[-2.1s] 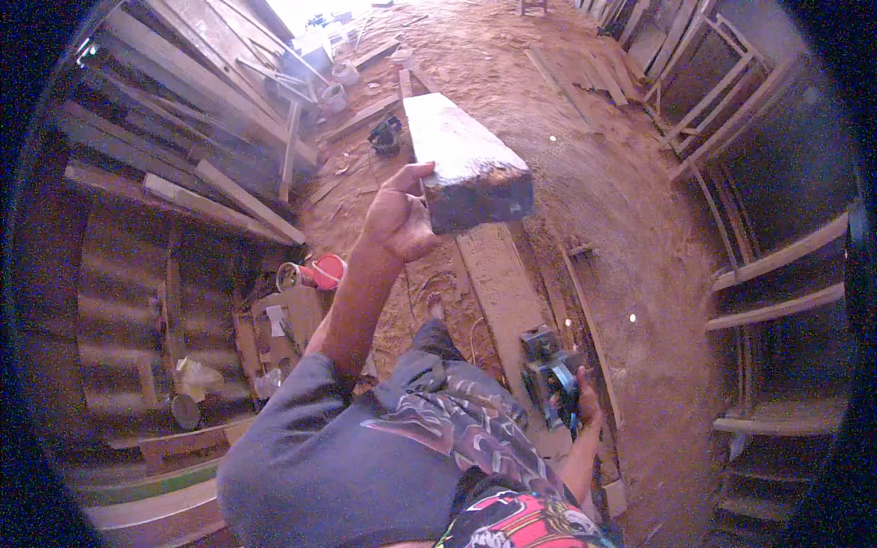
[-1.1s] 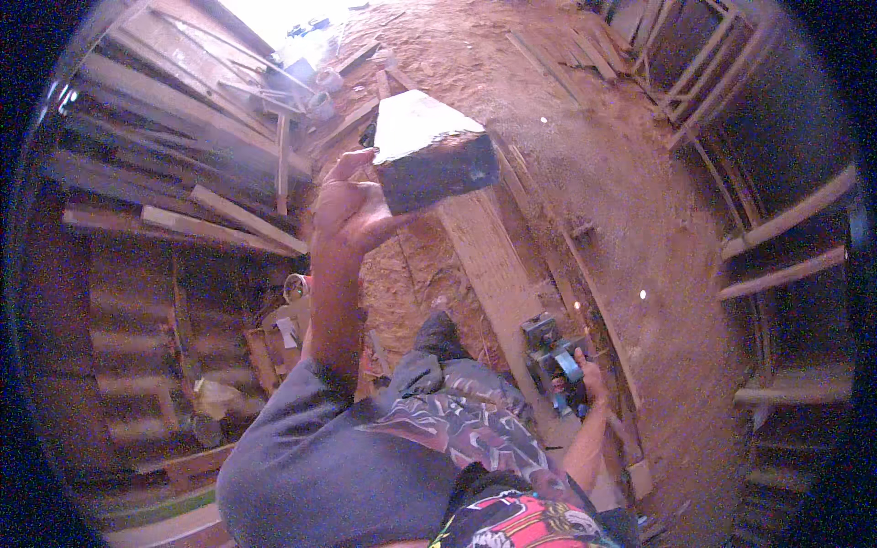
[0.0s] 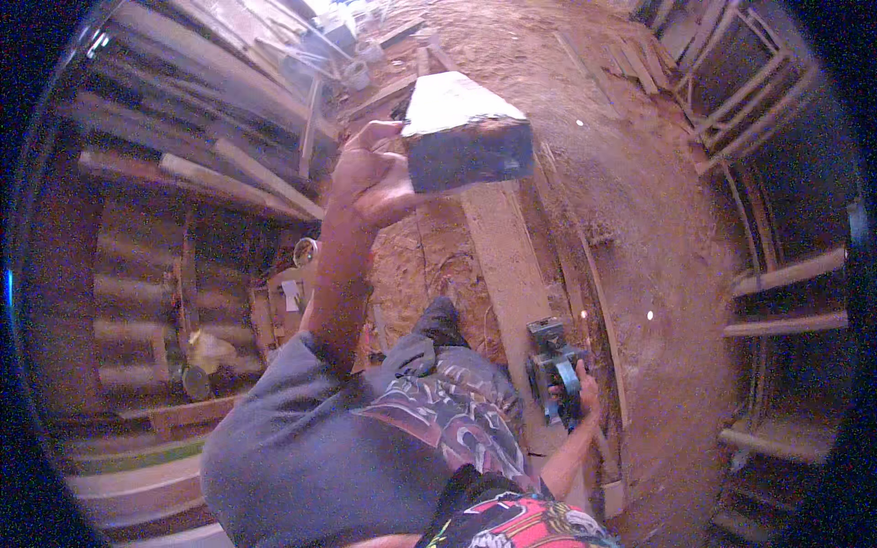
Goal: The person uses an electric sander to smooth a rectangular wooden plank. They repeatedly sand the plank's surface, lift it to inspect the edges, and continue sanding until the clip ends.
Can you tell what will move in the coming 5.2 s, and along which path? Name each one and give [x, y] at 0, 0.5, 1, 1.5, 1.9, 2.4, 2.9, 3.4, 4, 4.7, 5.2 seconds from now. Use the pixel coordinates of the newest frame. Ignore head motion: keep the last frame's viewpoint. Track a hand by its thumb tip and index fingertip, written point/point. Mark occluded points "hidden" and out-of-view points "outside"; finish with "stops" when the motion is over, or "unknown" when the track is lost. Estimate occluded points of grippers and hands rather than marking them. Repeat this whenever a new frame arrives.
rectangular wooden plank: [463, 116] [479, 122] [488, 194] [502, 230] [502, 230] [502, 230] [512, 258] [521, 336] stops
gray and teal electric sander (planer): [555, 370] [555, 373] [560, 384] [564, 371] [547, 362] [551, 360] [550, 353] [545, 323] [533, 255] [560, 347] [540, 314]
white power cord: [472, 328] [472, 328] [472, 328] [472, 328] [472, 328] [472, 328] [472, 328] [472, 328] [512, 385] [474, 393] [469, 390]
left hand: [375, 123]/[441, 117] [385, 125]/[449, 121] [486, 255]/[509, 258] [534, 345]/[533, 311] [537, 339]/[554, 317] [547, 334]/[556, 313] [493, 268]/[504, 269] [484, 288]/[493, 288] [510, 402]/[512, 398] [452, 358]/[447, 355] [435, 362]/[430, 363]
right hand: [579, 369]/[562, 384] [580, 365]/[561, 376] [587, 380]/[567, 390] [560, 390]/[570, 393] [563, 378]/[565, 359] [570, 368]/[568, 354] [574, 366]/[570, 352] [569, 333]/[567, 326] [553, 228]/[556, 220] [588, 372]/[580, 374] [569, 327]/[562, 329]

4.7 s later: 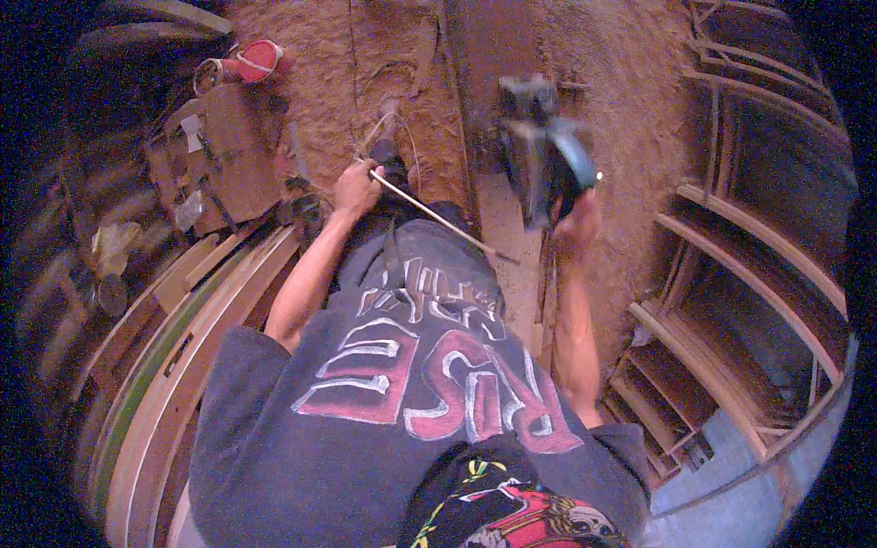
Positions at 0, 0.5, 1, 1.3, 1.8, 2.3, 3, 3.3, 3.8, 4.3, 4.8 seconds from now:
gray and teal electric sander (planer): [541, 153] [525, 91] [525, 125] [516, 39] [515, 198] [513, 76] [509, 49] [532, 84] [526, 204] [542, 183] [542, 95]
white power cord: [418, 205] [408, 202] [401, 213] [401, 167] [405, 226] [399, 198] [398, 182] [402, 193] [430, 204] [450, 191] [450, 136]
left hand: [381, 168]/[374, 166] [358, 176]/[351, 180] [352, 181]/[349, 186] [342, 178]/[342, 182] [366, 178]/[363, 180] [343, 181]/[345, 183] [342, 179]/[344, 178] [346, 176]/[347, 175] [401, 142]/[396, 133] [440, 128]/[431, 102] [431, 57]/[432, 54]
right hand: [583, 193]/[566, 198] [575, 114]/[553, 122] [572, 148]/[547, 159] [583, 18]/[546, 37] [541, 256]/[532, 250] [557, 77]/[539, 90] [550, 22]/[540, 28] [574, 83]/[560, 87] [549, 253]/[545, 238] [573, 226]/[558, 218] [581, 112]/[566, 120]

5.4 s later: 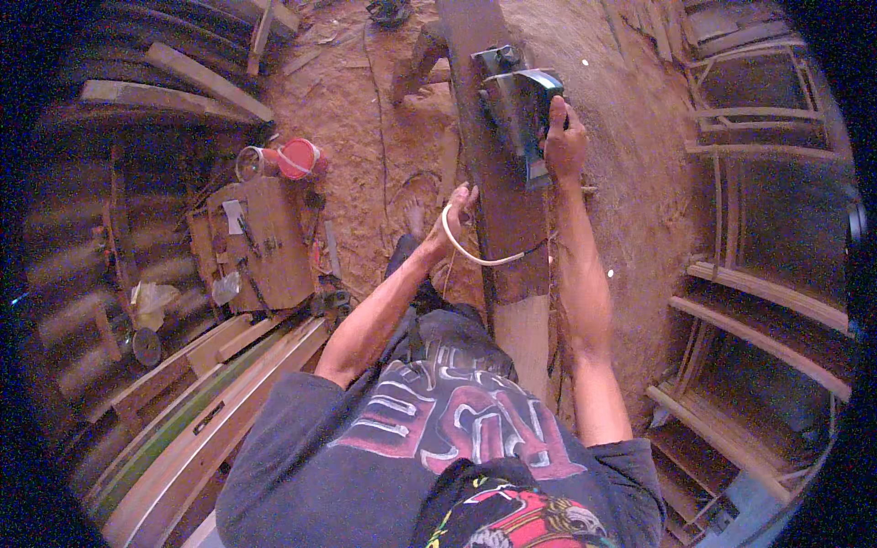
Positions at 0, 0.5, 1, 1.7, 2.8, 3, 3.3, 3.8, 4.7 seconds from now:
gray and teal electric sander (planer): [521, 110] [532, 64] [544, 17] [532, 219] [526, 232] [530, 194] [540, 149] [560, 85] [544, 159]
white power cord: [466, 255] [486, 256] [506, 217] [435, 297] [437, 307] [440, 295] [453, 278] [470, 245] [428, 260]
left hand: [457, 187]/[464, 183] [474, 217]/[480, 209] [481, 240]/[488, 231] [399, 272]/[401, 267] [398, 277]/[398, 271] [400, 278]/[398, 271] [408, 279]/[405, 271] [417, 270]/[413, 258] [365, 257]/[368, 246]
right hand: [554, 97]/[549, 107] [569, 42]/[560, 63] [582, 23]/[571, 48] [572, 226]/[550, 232] [561, 242]/[544, 253] [566, 188]/[553, 199] [570, 135]/[566, 154] [590, 67]/[585, 95] [569, 160]/[557, 166]

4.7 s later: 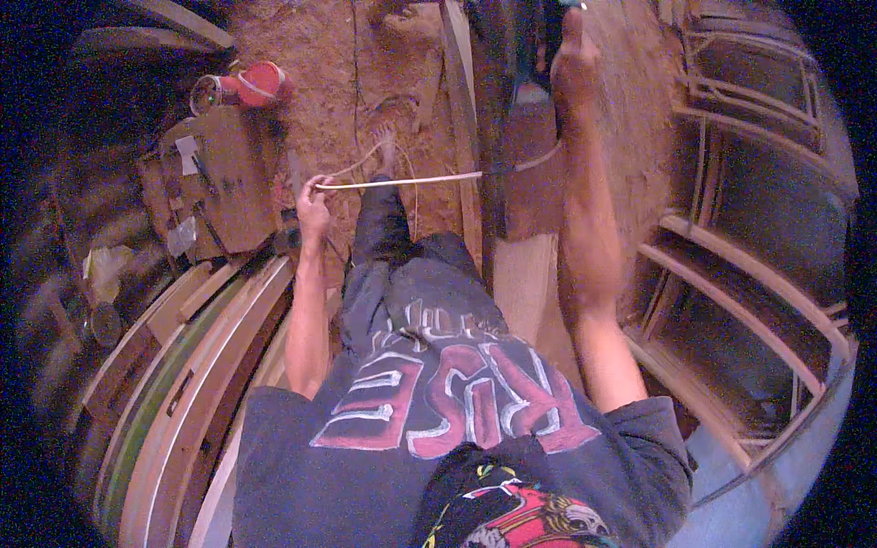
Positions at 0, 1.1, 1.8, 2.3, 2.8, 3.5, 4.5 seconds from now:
gray and teal electric sander (planer): [528, 38] [507, 54] [530, 180] [529, 146] [524, 77] outside [541, 212]
white power cord: [397, 182] [400, 168] [416, 228] [405, 228] [395, 196] [415, 145] [410, 247]
left hand: [323, 189]/[325, 177] [320, 207]/[325, 187] [350, 196]/[359, 181] [335, 214]/[343, 197] [314, 204]/[321, 186] [331, 187]/[339, 164] [343, 203]/[353, 188]
right hand: [560, 35]/[545, 48] [562, 82]/[544, 93] [567, 210]/[557, 204] [569, 168]/[560, 169] [569, 72]/[552, 87] outside [577, 250]/[562, 248]

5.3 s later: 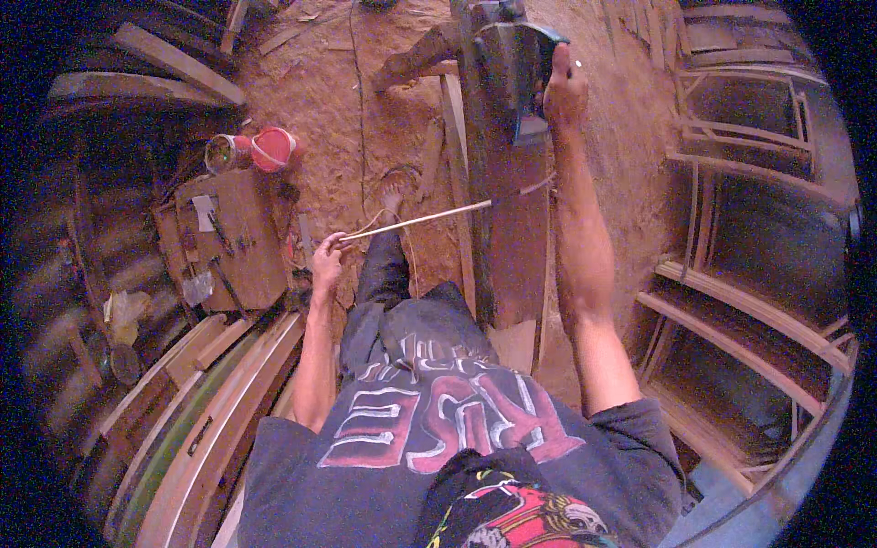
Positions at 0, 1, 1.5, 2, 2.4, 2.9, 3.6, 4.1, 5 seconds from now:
rectangular wooden plank: [518, 164] [518, 164] [518, 164] [518, 164] [518, 164] [518, 164] [475, 147] [456, 136] [556, 59]
gray and teal electric sander (planer): [518, 71] [525, 240] [512, 55] [516, 82] [511, 234] [522, 315] [508, 351] [510, 349] [508, 340]
white power cord: [415, 221] [414, 284] [415, 212] [416, 218] [412, 279] [445, 318] [446, 268] stops
left hand: [337, 252]/[344, 233] [351, 255]/[362, 242] [338, 248]/[344, 229] [338, 239]/[346, 221] [349, 247]/[359, 232] [407, 273]/[410, 266] [481, 255]/[453, 251] [438, 245]/[432, 254] [461, 93]/[506, 109]
right hand: [559, 47]/[545, 68] [561, 276]/[542, 284] [541, 40]/[543, 59] [535, 79]/[545, 86] [545, 254]/[528, 261] [547, 330]/[531, 335] [531, 361]/[522, 368] [529, 353]/[521, 360] [537, 329]/[521, 344]

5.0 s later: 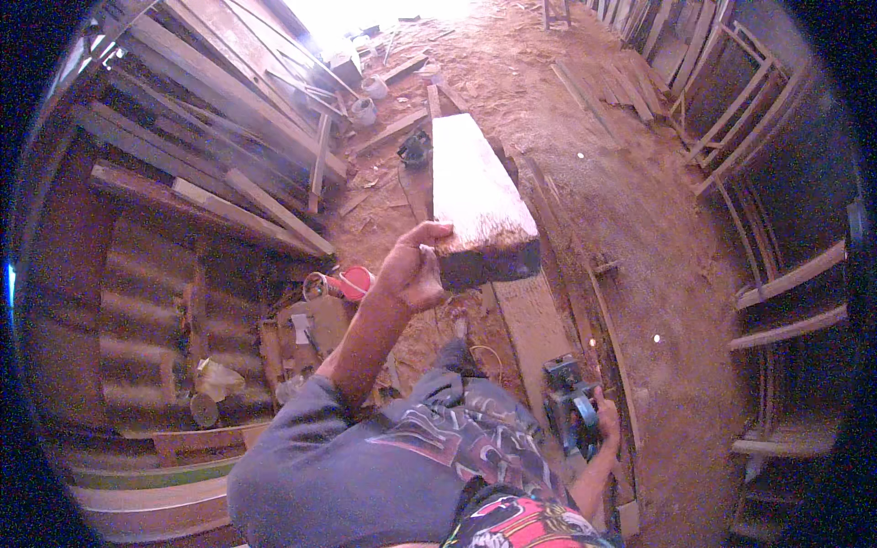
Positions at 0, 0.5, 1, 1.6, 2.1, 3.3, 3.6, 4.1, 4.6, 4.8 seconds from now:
rectangular wooden plank: [476, 185] [484, 173] [495, 165] [498, 178] [495, 175] [499, 214] [503, 213] [512, 223] [487, 238] [450, 236]
gray and teal electric sander (planer): [571, 406] [574, 402] [578, 401] [577, 398] [577, 395] [590, 389] [600, 402] [600, 421] [590, 404] [583, 368]
left hand: [438, 223]/[476, 222] [437, 178]/[478, 176] [441, 172]/[479, 169] [434, 181]/[481, 179] [430, 182]/[471, 179] [447, 330]/[426, 293] [395, 284]/[398, 247] [521, 244]/[526, 195] [479, 276]/[463, 250] [419, 307]/[396, 284]
right hand: [596, 390]/[586, 407] [600, 389]/[591, 407] [600, 387]/[597, 405] [599, 384]/[591, 401] [602, 382]/[594, 398] [612, 377]/[603, 397] [625, 401]/[612, 410] [632, 430]/[616, 435] [607, 424]/[594, 436] [601, 381]/[595, 398]

